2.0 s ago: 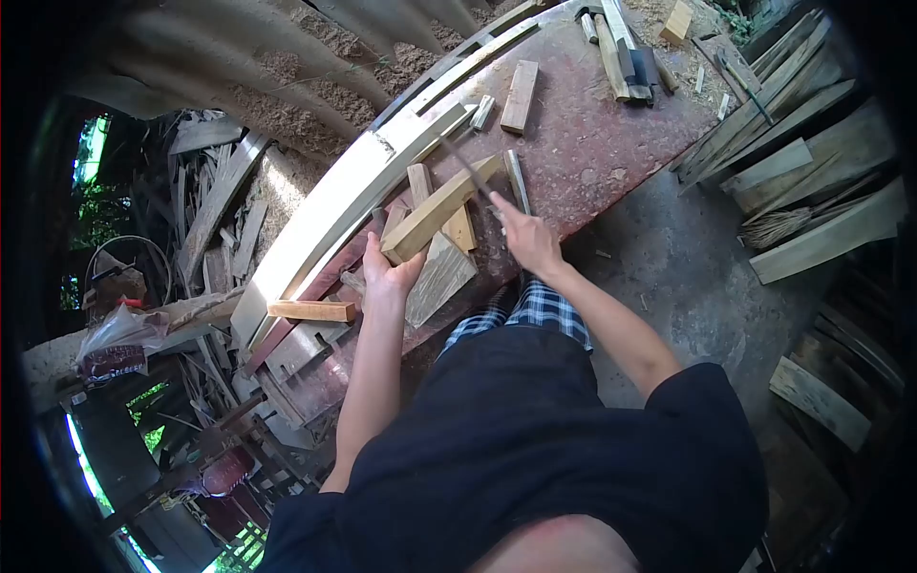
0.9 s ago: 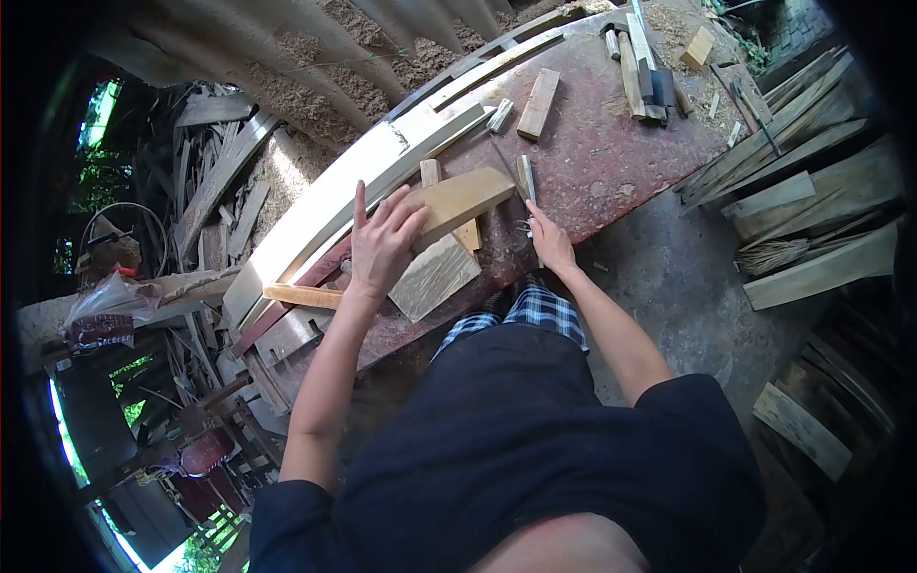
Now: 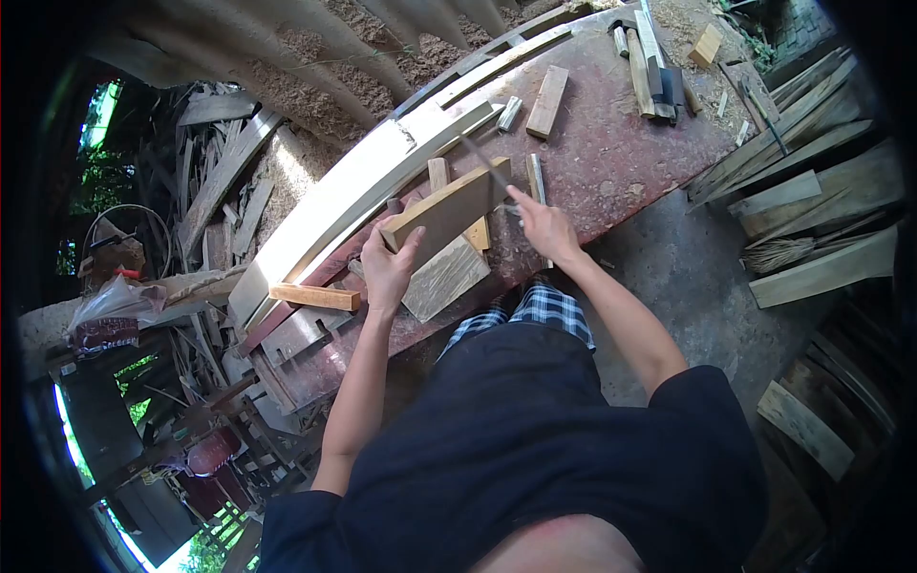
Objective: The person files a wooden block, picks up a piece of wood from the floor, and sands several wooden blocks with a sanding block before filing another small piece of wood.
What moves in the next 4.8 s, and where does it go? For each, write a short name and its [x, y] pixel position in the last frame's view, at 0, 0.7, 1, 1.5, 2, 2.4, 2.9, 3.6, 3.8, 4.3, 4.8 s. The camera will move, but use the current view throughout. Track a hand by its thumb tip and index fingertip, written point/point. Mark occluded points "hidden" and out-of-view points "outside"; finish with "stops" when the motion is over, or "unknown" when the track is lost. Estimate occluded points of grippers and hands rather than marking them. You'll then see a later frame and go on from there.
metal file with white wrapped handle: [496, 175] [527, 185] [534, 191] [516, 207] stops
left hand: [420, 231]/[404, 220] [415, 236]/[398, 227] [385, 257]/[394, 257] [404, 326]/[399, 318] [417, 417]/[417, 408] [426, 483]/[426, 477] [406, 477]/[408, 472] [355, 434]/[358, 430] [368, 417]/[368, 414] [361, 382]/[362, 379] [336, 363]/[342, 360]
right hand: [520, 209]/[514, 189] [542, 216]/[537, 200] [541, 227]/[541, 204] [502, 231]/[500, 203] [436, 331]/[423, 311] [401, 417]/[387, 409] [340, 430]/[331, 428] [296, 413]/[289, 419] [297, 410]/[290, 415] [300, 406]/[294, 406] [303, 397]/[298, 397]

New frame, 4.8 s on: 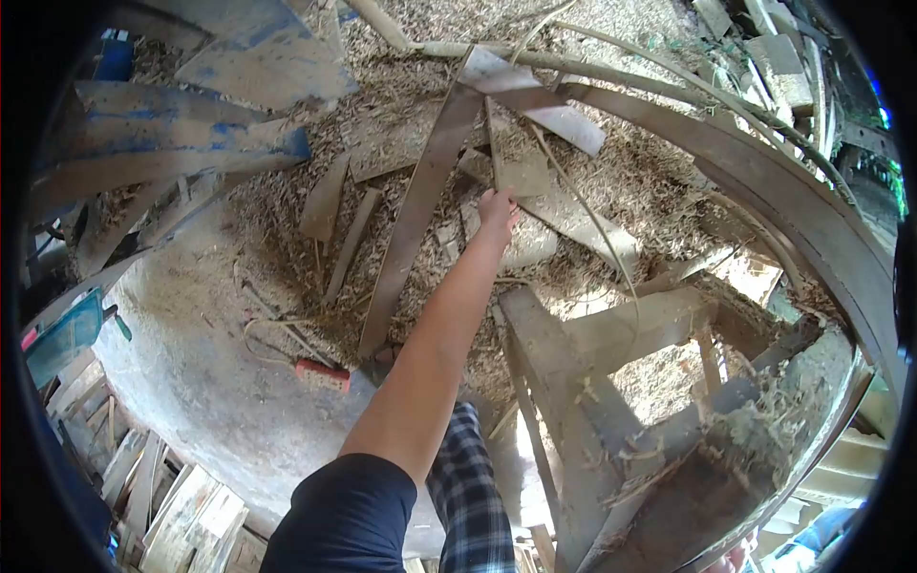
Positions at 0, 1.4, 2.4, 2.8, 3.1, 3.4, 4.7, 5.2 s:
wide pale tapered wooden block: [516, 233] outside hidden hidden hidden outside outside outside
left hand: [513, 184]/[505, 186] outside outside unknown
right hand: [651, 523]/[673, 504] outside outside outside outside outside outside outside

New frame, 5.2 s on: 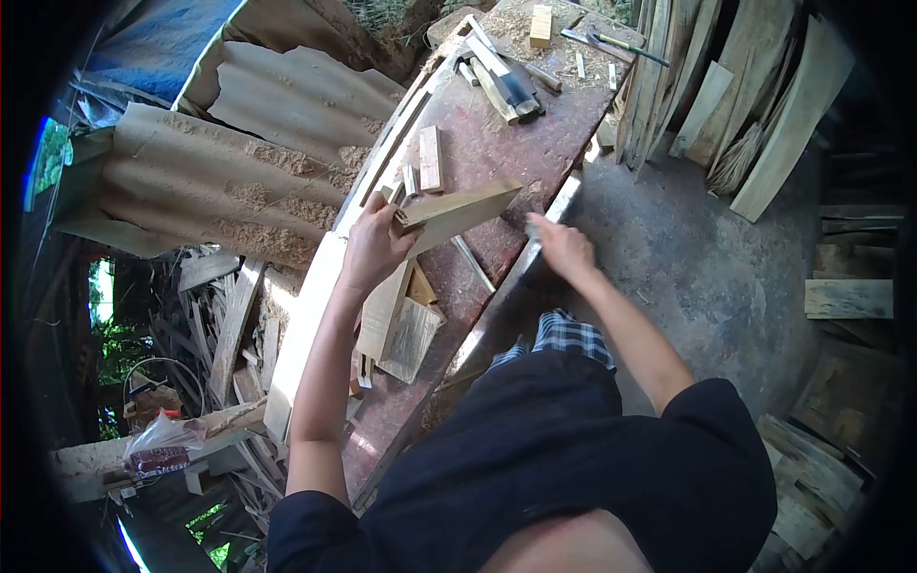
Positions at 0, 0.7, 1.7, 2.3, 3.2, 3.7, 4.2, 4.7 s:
wide pale tapered wooden block: [456, 215] [464, 213] [437, 224] [450, 195] [422, 210] [410, 223] [407, 230] [414, 248]
metal file with white wrapped handle: [509, 213] [460, 211] [490, 221] [511, 207] [509, 191] [472, 212] [446, 223] [515, 201]
left hand: [417, 233]/[396, 224] [423, 238]/[407, 221] [395, 231]/[394, 230] [421, 221]/[415, 192] [388, 227]/[384, 218] [374, 245]/[374, 232] [378, 255]/[375, 242] [373, 284]/[375, 269]
right hand: [539, 232]/[533, 219] [510, 261]/[501, 232] [509, 238]/[500, 226] [533, 223]/[530, 206] [535, 219]/[529, 204] [498, 231]/[487, 216] [481, 262]/[469, 244] [524, 226]/[530, 231]

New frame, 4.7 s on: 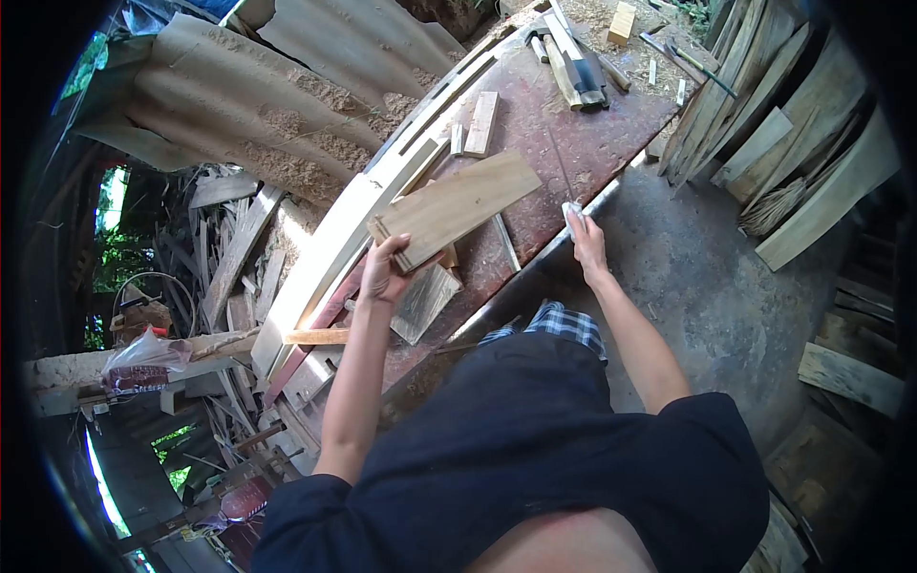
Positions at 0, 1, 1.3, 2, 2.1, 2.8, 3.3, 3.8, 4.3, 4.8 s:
wide pale tapered wooden block: [456, 209] [559, 209] [509, 241] [474, 238] [475, 235] [479, 221] [475, 222] [477, 223] [482, 202] [490, 227]
metal file with white wrapped handle: [565, 186] [614, 253] [582, 225] [554, 213] [532, 220] [584, 227] [551, 174] [559, 193] [603, 190] [531, 213]
left hand: [406, 236]/[408, 221] [569, 233]/[577, 241] [485, 264]/[486, 271] [436, 257]/[438, 252] [438, 253]/[439, 249] [423, 243]/[443, 246] [420, 261]/[449, 251] [423, 262]/[449, 253] [453, 244]/[444, 211] [436, 273]/[468, 250]
right hand: [568, 214]/[571, 220] [600, 247]/[604, 247] [600, 250]/[601, 225] [568, 246]/[565, 226] [561, 256]/[554, 232] [598, 251]/[597, 233] [570, 213]/[565, 191] [576, 222]/[576, 204] [610, 220]/[614, 207] [559, 233]/[551, 215]

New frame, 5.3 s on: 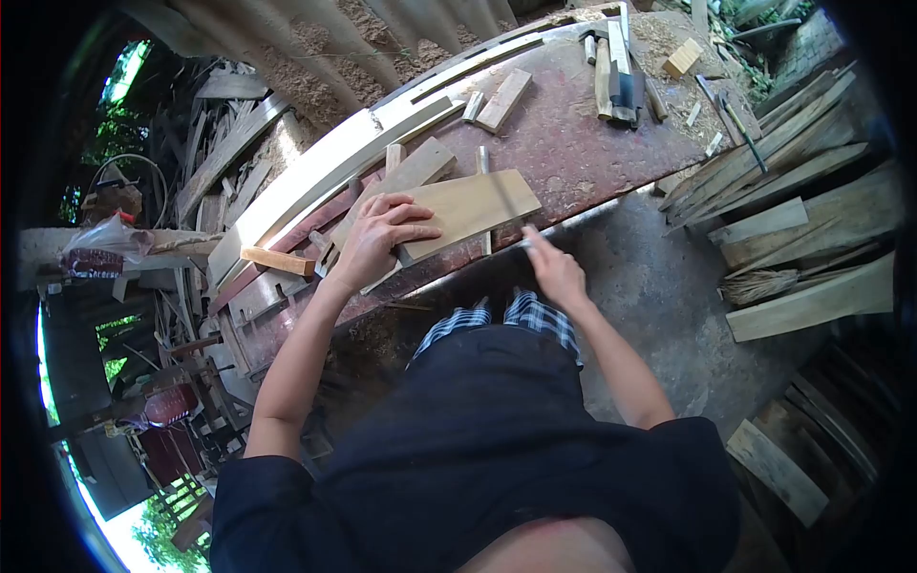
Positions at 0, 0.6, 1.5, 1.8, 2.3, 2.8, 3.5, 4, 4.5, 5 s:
wide pale tapered wooden block: [464, 212] [454, 195] [434, 200] [412, 198] [294, 261] [324, 250] [318, 261] [319, 260] [342, 246] [354, 239]
metal file with white wrapped handle: [516, 213] [561, 165] [553, 165] stops
dark sanding block: [625, 90] [625, 90] [636, 89] [596, 71] [356, 193] [267, 258] [387, 193] [359, 214] [322, 208] [312, 243]
left hand: [400, 244]/[436, 230] [413, 244]/[411, 216] [418, 230]/[413, 230] [397, 219]/[392, 214] [270, 274]/[279, 267] [278, 278]/[293, 266] [263, 286]/[297, 269] [267, 287]/[299, 268] [297, 278]/[310, 267] [306, 278]/[316, 270]
right hand: [532, 251]/[529, 229] [569, 203]/[576, 182] [606, 85]/[633, 70] [593, 84]/[596, 81] [379, 200]/[374, 187] [303, 276]/[284, 260] [392, 206]/[393, 190] [369, 230]/[367, 214] [338, 225]/[331, 212] [335, 266]/[327, 253]

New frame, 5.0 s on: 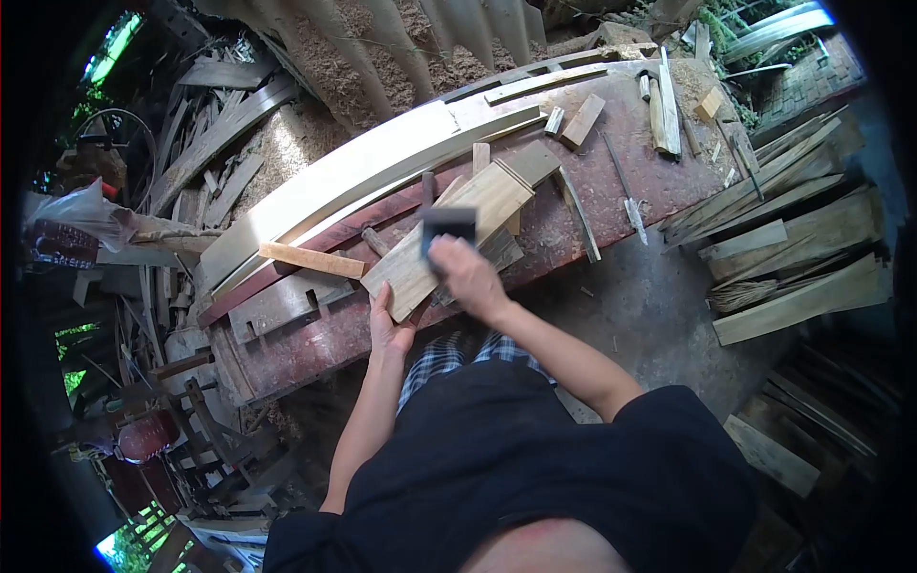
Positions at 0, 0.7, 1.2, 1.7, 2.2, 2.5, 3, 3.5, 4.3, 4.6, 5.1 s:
wide pale tapered wooden block: [449, 238] [440, 243] [449, 244] [435, 219] [429, 235] [437, 226] [434, 231] [443, 227] [458, 229] [436, 226] [455, 226]
dark sanding block: [449, 233] [527, 163] [530, 159] [517, 148] [493, 146] [425, 215] [434, 192] [518, 131] [542, 142] [456, 203] [549, 161]
left hand: [385, 281]/[390, 272] [386, 284]/[387, 276] [383, 304]/[406, 273] [414, 281]/[404, 256] [415, 288]/[404, 260] [410, 295]/[401, 269] [410, 298]/[403, 271] [412, 296]/[402, 265] [416, 298]/[414, 263] [411, 277]/[401, 249] [400, 278]/[402, 263]
right hand: [449, 266]/[437, 250] [511, 186]/[508, 174] [514, 176]/[514, 165] [507, 165]/[510, 155] [475, 174]/[471, 158] [438, 252]/[422, 239] [445, 232]/[429, 218] [502, 152]/[500, 139] [527, 150]/[529, 150] [458, 238]/[446, 221] [539, 184]/[541, 166]

